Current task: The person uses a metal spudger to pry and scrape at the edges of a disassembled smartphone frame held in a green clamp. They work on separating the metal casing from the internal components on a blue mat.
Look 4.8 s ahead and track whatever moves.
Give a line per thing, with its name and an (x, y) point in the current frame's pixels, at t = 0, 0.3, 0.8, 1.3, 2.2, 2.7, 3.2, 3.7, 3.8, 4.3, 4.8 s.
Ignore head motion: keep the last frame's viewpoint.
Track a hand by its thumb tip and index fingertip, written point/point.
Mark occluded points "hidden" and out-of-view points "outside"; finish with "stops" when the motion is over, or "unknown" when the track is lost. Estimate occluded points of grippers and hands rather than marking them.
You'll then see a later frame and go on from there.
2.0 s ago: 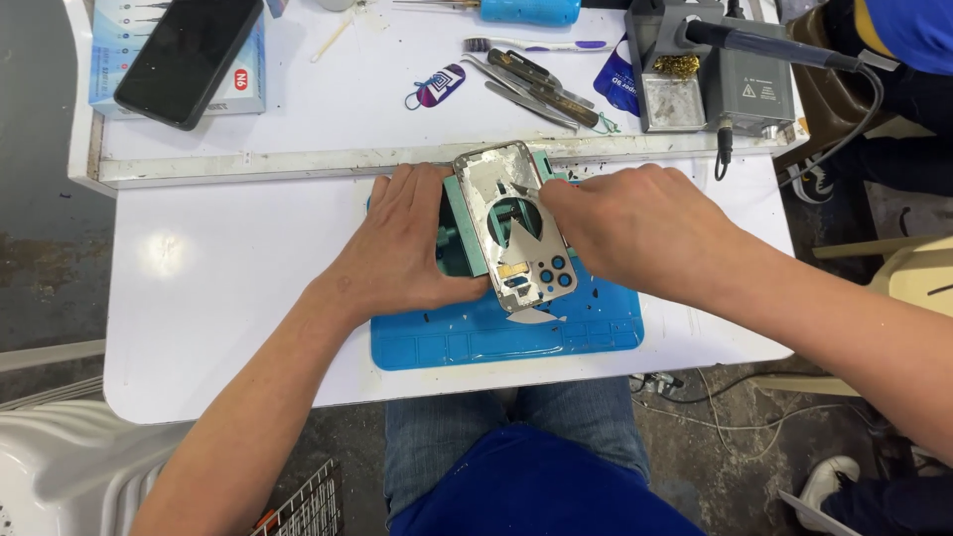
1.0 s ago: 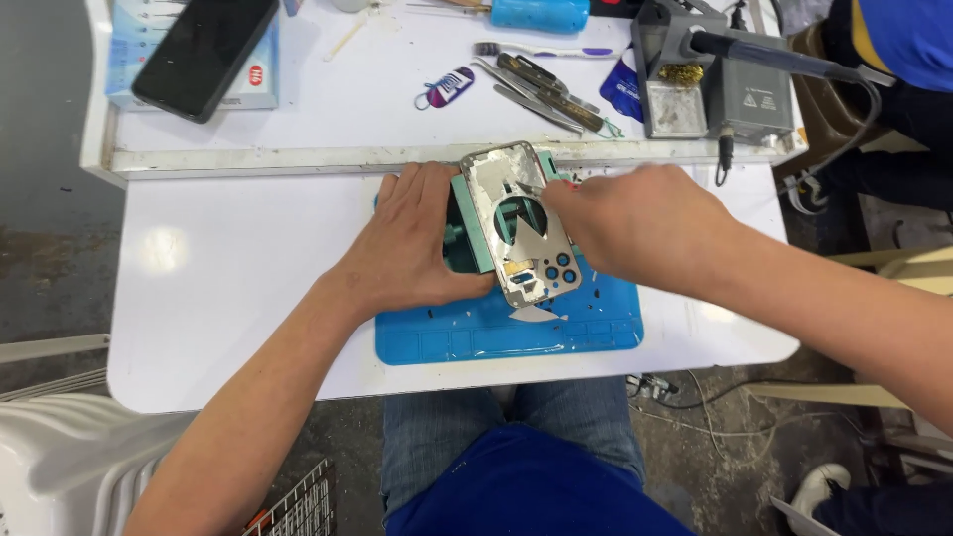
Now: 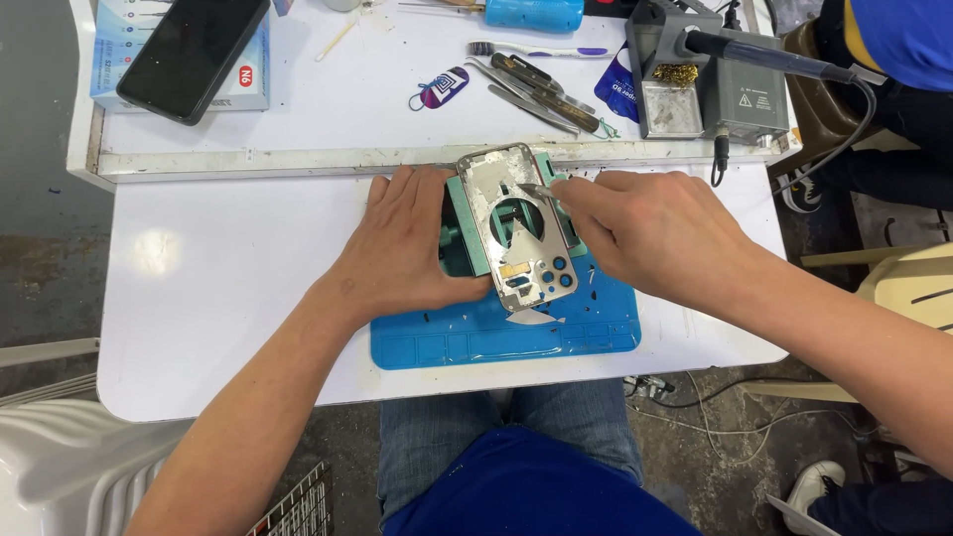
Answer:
metal spudger blade tool: (548, 192) (545, 191) (542, 189) (538, 190) (636, 200) (650, 232) (656, 229) (697, 246) (699, 229) (626, 154) (585, 213)
left hand: (498, 290)/(458, 189) (499, 290)/(461, 187) (496, 290)/(459, 186) (496, 288)/(457, 186) (449, 231)/(432, 136) (443, 199)/(435, 168) (440, 196)/(435, 172) (439, 206)/(434, 176) (442, 205)/(436, 174) (434, 196)/(425, 196) (531, 218)/(565, 175)
right hand: (584, 202)/(574, 214) (584, 205)/(563, 200) (583, 203)/(557, 198) (574, 207)/(555, 203) (644, 202)/(633, 195) (659, 239)/(656, 240) (660, 237)/(646, 231) (706, 256)/(696, 242) (706, 236)/(694, 228) (651, 161)/(629, 153) (605, 221)/(586, 202)

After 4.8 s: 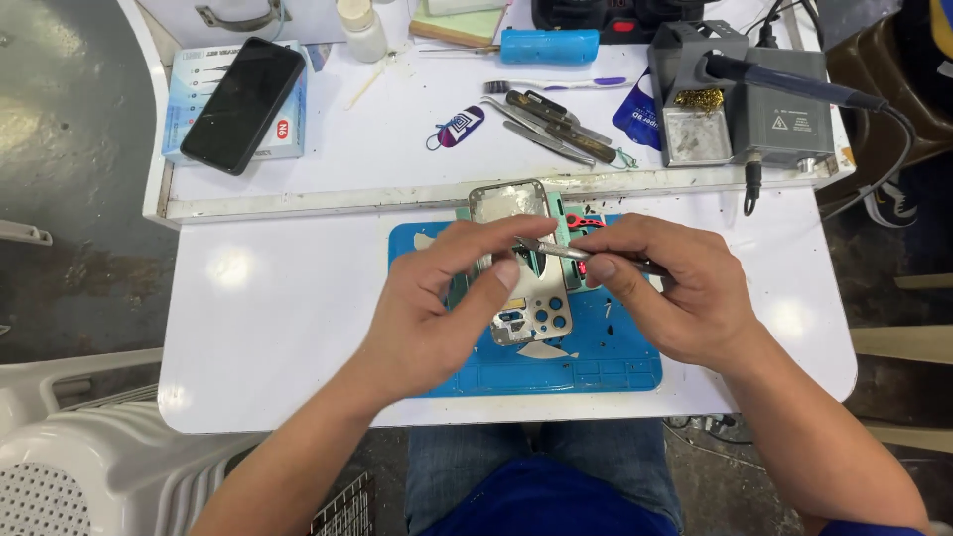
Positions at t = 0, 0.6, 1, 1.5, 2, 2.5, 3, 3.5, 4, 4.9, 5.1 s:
metal spudger blade tool: (578, 255) (583, 253) (581, 250) (573, 265) (578, 256) (617, 184) (626, 208) (602, 219) (591, 228) stops
left hand: (510, 266)/(545, 223) (510, 281)/(544, 233) (508, 276)/(534, 225) (521, 258)/(530, 246) (429, 267)/(448, 302) (396, 277)/(413, 264) (462, 227)/(444, 187) (531, 166)/(541, 174) (526, 187)/(536, 198) (515, 176)/(521, 187) (513, 176)/(521, 183)
right hand: (596, 264)/(580, 244) (601, 262)/(584, 242) (604, 259)/(586, 244) (590, 272)/(574, 256) (603, 261)/(584, 255) (632, 198)/(614, 199) (612, 211)/(589, 214) (587, 225)/(570, 198) (578, 236)/(568, 198) (571, 235)/(558, 189) (572, 235)/(556, 189)

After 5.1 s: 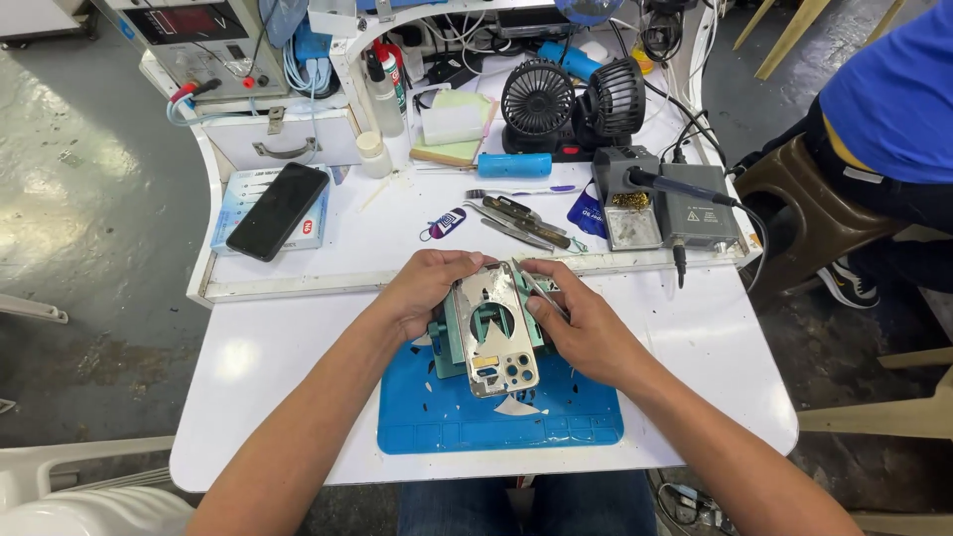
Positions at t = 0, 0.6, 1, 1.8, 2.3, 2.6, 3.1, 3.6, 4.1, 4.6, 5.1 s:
green clamp with smartphone frame: (491, 325) (486, 329) (482, 332) (485, 326) (485, 327) (478, 323) (469, 326) (478, 325) (481, 330) (486, 318) (502, 328)
metal spudger blade tool: (541, 292) (535, 295) (539, 295) (554, 280) (547, 269) (523, 307) (497, 312) (564, 291) (570, 308) (575, 291) (610, 281)
left hand: (485, 258)/(493, 265) (485, 260)/(493, 255) (462, 250)/(462, 251) (452, 344)/(430, 317) (437, 332)/(438, 327) (444, 338)/(437, 334) (440, 341)/(436, 332) (443, 343)/(437, 333) (441, 343)/(432, 344) (435, 327)/(430, 356) (445, 333)/(443, 343)
right hand: (528, 300)/(517, 266) (532, 302)/(524, 265) (537, 307)/(535, 265) (541, 283)/(530, 277) (550, 278)/(535, 264) (529, 305)/(513, 295) (512, 319)/(503, 309) (554, 303)/(548, 291) (565, 307)/(544, 300) (560, 296)/(539, 305) (582, 287)/(560, 280)

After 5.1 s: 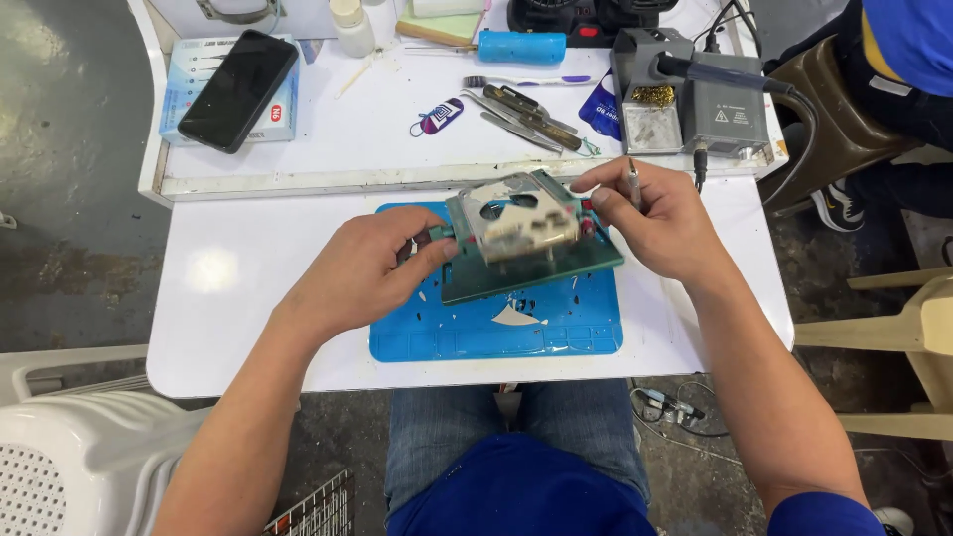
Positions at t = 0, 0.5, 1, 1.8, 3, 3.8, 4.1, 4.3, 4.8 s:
green clamp with smartphone frame: (520, 231) (496, 239) stops
metal spudger blade tool: (634, 185) (606, 217) (611, 193) (617, 247) (590, 244) (578, 246) stops
left hand: (450, 239)/(445, 250) (425, 222)/(444, 199) (443, 204)/(472, 187) (495, 292)/(489, 173) (494, 289)/(477, 177) stops
right hand: (601, 191)/(577, 183) (581, 212)/(561, 230) (583, 198)/(556, 182) (632, 253)/(617, 254) (607, 257)/(594, 241) (605, 272)/(587, 248) (609, 263)/(606, 268) (634, 266)/(614, 279) (604, 268)/(585, 243)

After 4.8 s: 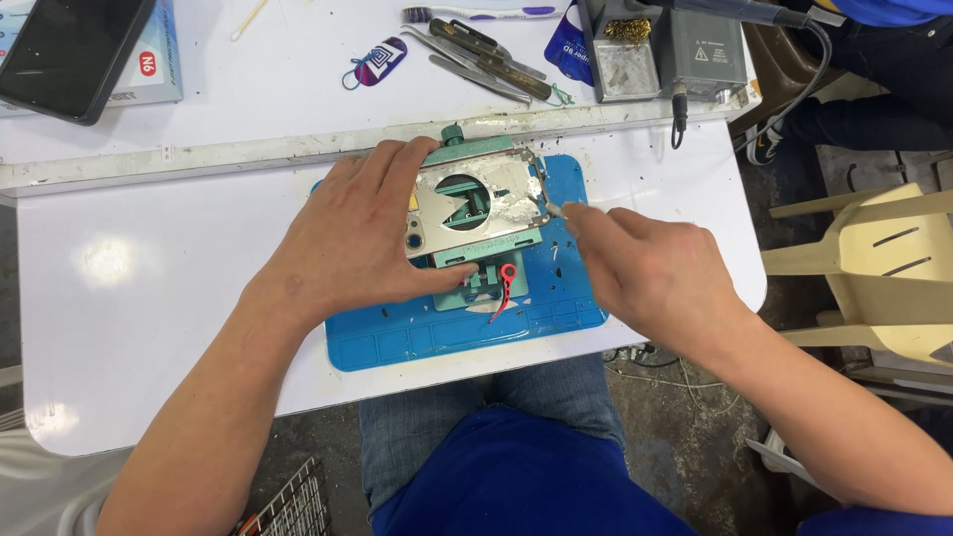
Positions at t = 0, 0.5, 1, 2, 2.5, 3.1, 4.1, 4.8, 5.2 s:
right hand: (593, 239)/(572, 212) (579, 235)/(569, 216) (591, 229)/(576, 213) (611, 225)/(584, 208) (611, 220)/(584, 202) (606, 209)/(588, 199) (608, 238)/(572, 201) (585, 232)/(570, 205) (611, 230)/(568, 199)

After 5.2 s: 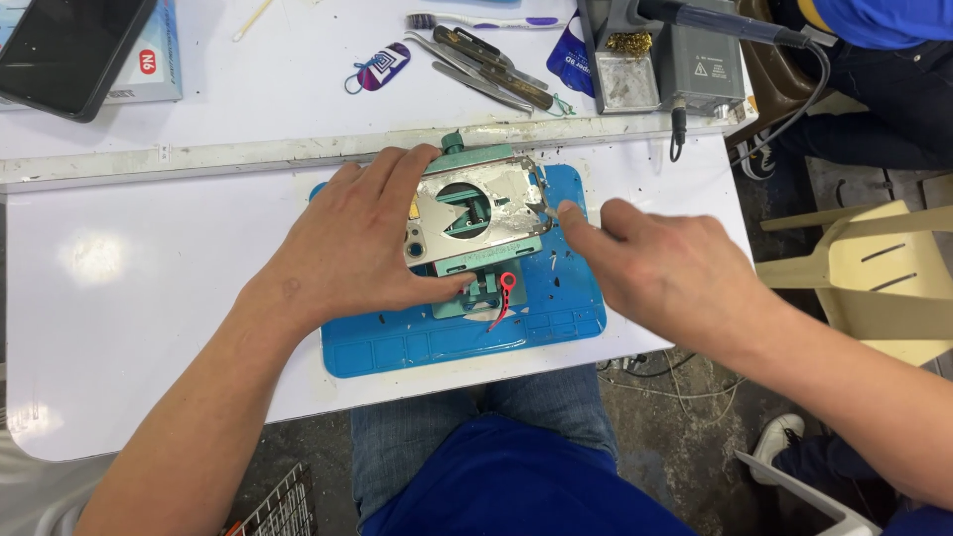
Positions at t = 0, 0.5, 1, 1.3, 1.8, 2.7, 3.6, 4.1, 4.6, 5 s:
metal spudger blade tool: (555, 214) (568, 225) (555, 212) (557, 222) (562, 219) (569, 215) (572, 195) (583, 216) (583, 197) (565, 193)
right hand: (611, 240)/(569, 209) (623, 245)/(567, 216) (586, 241)/(566, 212) (578, 243)/(563, 216) (581, 241)/(573, 217) (619, 218)/(571, 207) (626, 228)/(584, 194) (603, 224)/(583, 233) (589, 198)/(598, 202) (565, 197)/(588, 199)

